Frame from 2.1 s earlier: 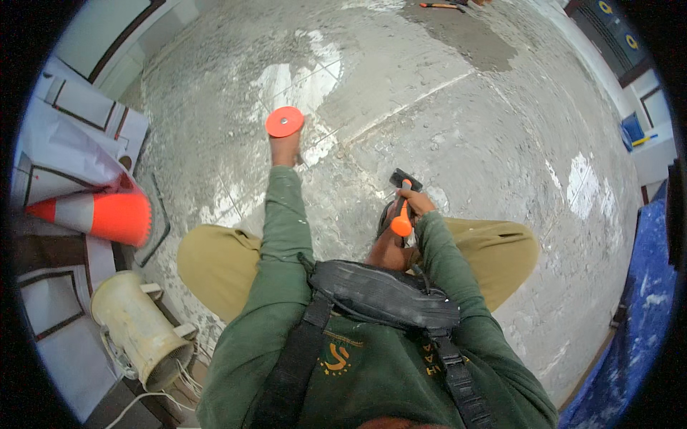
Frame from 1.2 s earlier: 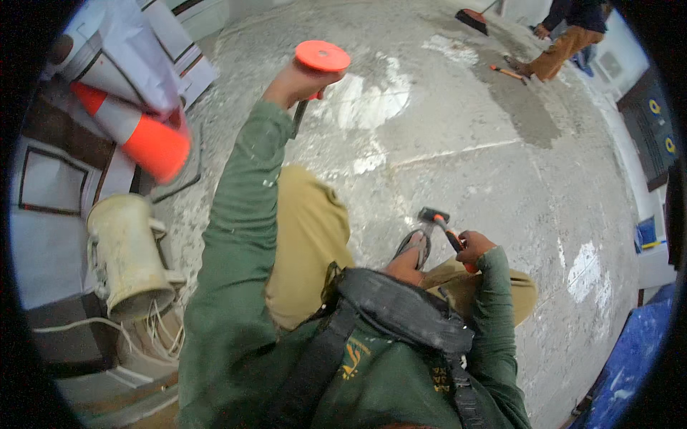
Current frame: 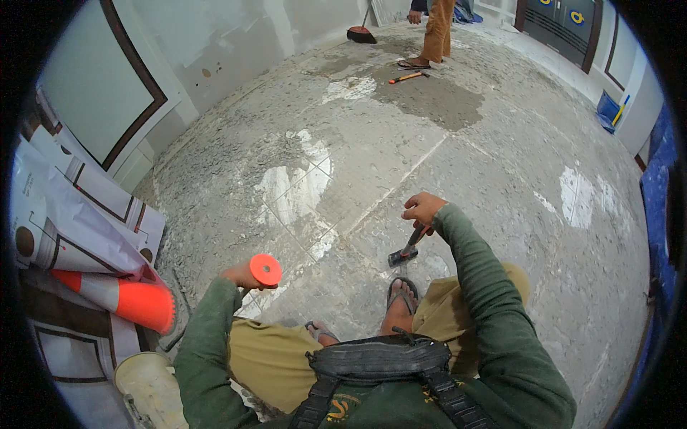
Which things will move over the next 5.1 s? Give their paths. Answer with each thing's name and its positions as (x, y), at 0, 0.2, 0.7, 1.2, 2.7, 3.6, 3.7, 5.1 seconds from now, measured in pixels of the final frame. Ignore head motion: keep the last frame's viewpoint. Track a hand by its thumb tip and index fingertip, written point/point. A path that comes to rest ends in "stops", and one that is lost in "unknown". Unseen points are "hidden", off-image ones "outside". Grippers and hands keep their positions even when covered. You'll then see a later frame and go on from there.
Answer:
steel chisel with orange hand guard: (263, 272) (264, 266) (263, 261) (262, 265) (92, 329) (84, 336) (86, 337) (249, 229)
small sledgehammer with orange and grey handle: (413, 239) (415, 240) (413, 246) (414, 245) (414, 247) (410, 247) (411, 250) (395, 275)
left hand: (275, 287)/(272, 279) (276, 281)/(274, 275) (272, 273)/(273, 265) (278, 278)/(283, 266) (242, 403)/(286, 389) (232, 415)/(276, 402) (231, 417)/(276, 405) (262, 238)/(256, 234)
right hand: (406, 218)/(409, 209) (409, 221)/(412, 212) (411, 223)/(412, 215) (412, 221)/(414, 215) (419, 224)/(420, 219) (416, 227)/(418, 221) (416, 228)/(417, 222) (384, 279)/(382, 282)

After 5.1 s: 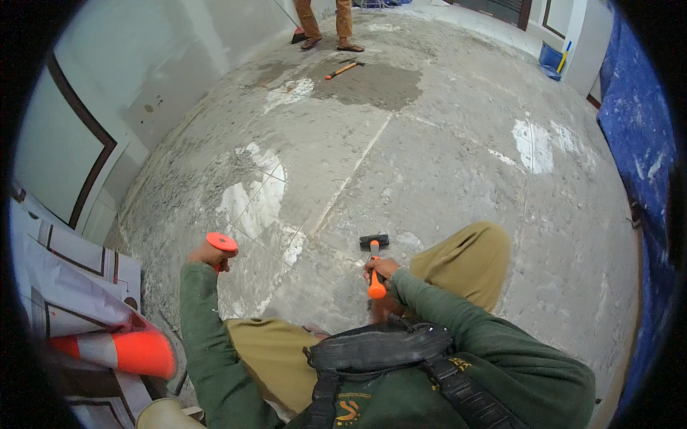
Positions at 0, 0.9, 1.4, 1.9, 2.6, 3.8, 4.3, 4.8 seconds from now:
steel chisel with orange hand guard: (221, 247) (252, 210) (329, 221) (337, 221) (338, 214) (335, 220) (322, 214) (334, 215)
small sledgehammer with orange and grey handle: (375, 258) (372, 272) (376, 268) (385, 263) (376, 181) (389, 171) (361, 211) (372, 156)
left hand: (236, 252)/(230, 250) (265, 204)/(262, 208) (335, 218)/(326, 214) (345, 218)/(338, 211) (346, 214)/(334, 204) (341, 220)/(333, 214) (309, 216)/(310, 209) (332, 213)/(330, 208)
right hand: (364, 265)/(364, 268) (372, 274)/(373, 276) (381, 277)/(382, 282) (393, 277)/(394, 278) (377, 211)/(381, 210) (380, 212)/(384, 215) (364, 237)/(368, 238) (362, 198)/(366, 195)

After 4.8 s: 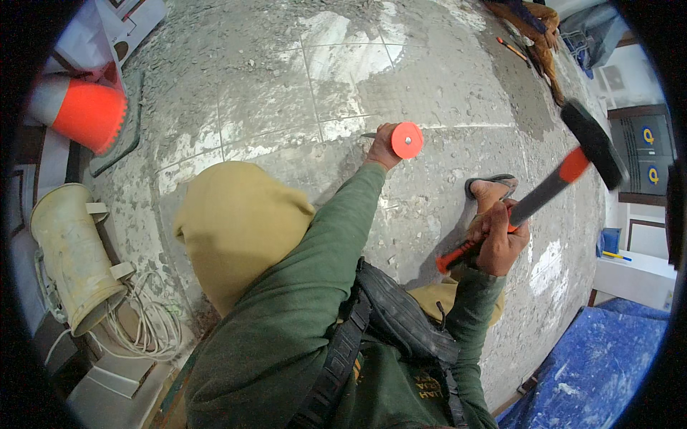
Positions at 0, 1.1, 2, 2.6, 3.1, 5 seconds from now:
steel chisel with orange hand guard: (404, 140) (399, 145) (375, 122) (362, 126) (332, 100) (387, 148)
small sledgehammer with orange and grey handle: (544, 193) (476, 210) (423, 194) (397, 179) (421, 211) (421, 200)
left hand: (405, 138)/(408, 132) (406, 152)/(406, 137) (370, 115)/(379, 107) (383, 130)/(388, 114) (354, 103)/(345, 96) (385, 135)/(394, 132)
right hand: (496, 201)/(496, 200) (451, 237)/(447, 243) (407, 219)/(409, 230) (396, 212)/(403, 218) (408, 237)/(412, 245) (409, 235)/(412, 241)

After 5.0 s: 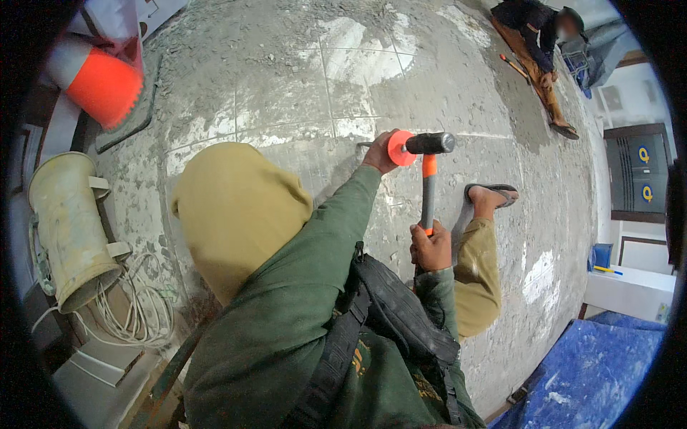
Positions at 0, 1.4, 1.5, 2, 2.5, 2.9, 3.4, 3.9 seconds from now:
steel chisel with orange hand guard: (397, 148) (385, 160) (391, 161) (397, 150) (350, 118) (347, 94) (355, 108) (370, 109)
small sledgehammer with orange and grey handle: (428, 195) (412, 208) (421, 212) (425, 231) (412, 237) (412, 236) (411, 236) (398, 225)
left hand: (396, 136)/(404, 134) (398, 162)/(400, 154) (401, 166)/(403, 159) (402, 155)/(402, 140) (365, 118)/(359, 113) (359, 96)/(355, 84) (372, 110)/(366, 100) (389, 114)/(382, 106)
right hand: (416, 227)/(419, 234) (405, 235)/(407, 241) (410, 240)/(412, 247) (415, 240)/(414, 245) (406, 236)/(404, 238) (405, 236)/(404, 239) (404, 238)/(400, 239) (387, 248)/(389, 251)

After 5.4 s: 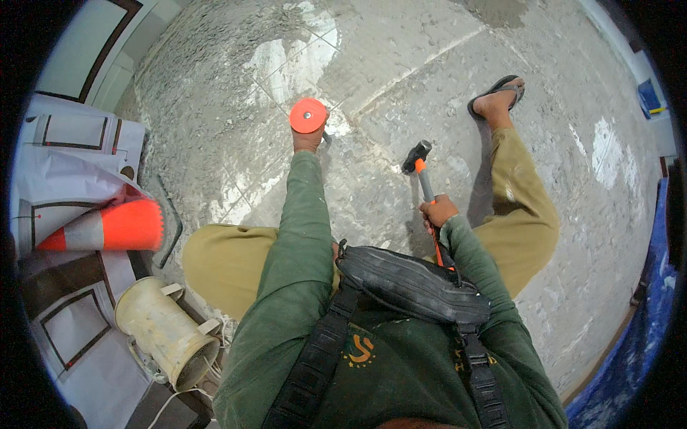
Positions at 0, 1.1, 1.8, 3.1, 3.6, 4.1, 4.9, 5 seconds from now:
steel chisel with orange hand guard: (308, 117) (323, 115) (323, 117) (301, 119) (313, 124) (315, 126) (295, 129) (295, 122)
small sledgehammer with orange and grey handle: (426, 187) (352, 135) (348, 116) (384, 134) (459, 11) (368, 100) (390, 143) (397, 138)
left hand: (327, 113)/(320, 108) (340, 114)/(333, 99) (338, 118)/(330, 103) (320, 117)/(310, 111) (330, 126)/(317, 115) (331, 123)/(323, 112) (311, 126)/(302, 119) (314, 118)/(306, 114)
right hand: (420, 206)/(426, 213) (366, 158)/(375, 153) (362, 152)/(371, 148) (399, 183)/(413, 189) (371, 82)/(374, 76) (381, 154)/(396, 159) (402, 189)/(413, 191) (409, 187)/(419, 191)

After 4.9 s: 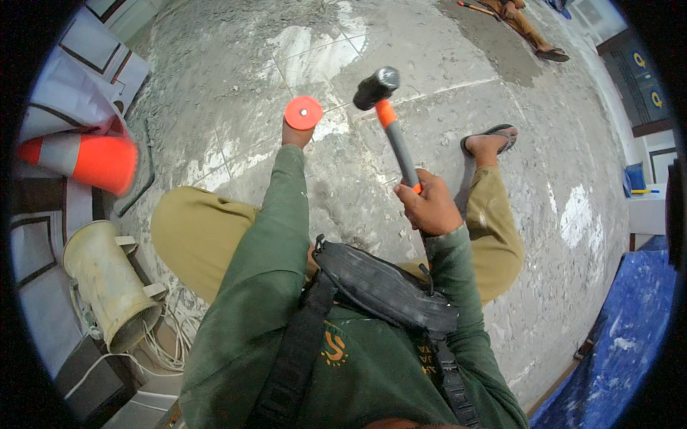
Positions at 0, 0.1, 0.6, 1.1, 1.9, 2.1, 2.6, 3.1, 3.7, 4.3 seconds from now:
steel chisel with orange hand guard: (303, 114) (306, 107) (333, 115) (333, 118) (338, 126) (321, 108) (347, 118) (352, 118) (350, 119) (320, 103)
small sledgehammer with orange and grey handle: (398, 147) (408, 144) (534, 88) (369, 147) (388, 147) (418, 144) (511, 114) (406, 131) (548, 92) (426, 165)
left hand: (318, 116)/(312, 106) (325, 108)/(318, 102) (348, 121)/(342, 109) (345, 113)/(346, 104) (352, 123)/(351, 116) (342, 113)/(335, 103) (363, 125)/(355, 110) (365, 126)/(361, 115) (360, 129)/(356, 112) (339, 108)/(331, 96)
right hand: (398, 190)/(406, 196) (406, 189)/(413, 196) (491, 127)/(486, 123) (374, 181)/(383, 184) (390, 187)/(400, 194) (411, 187)/(419, 194) (481, 158)/(484, 161) (407, 170)/(414, 164) (487, 94)/(489, 103) (421, 205)/(426, 212)

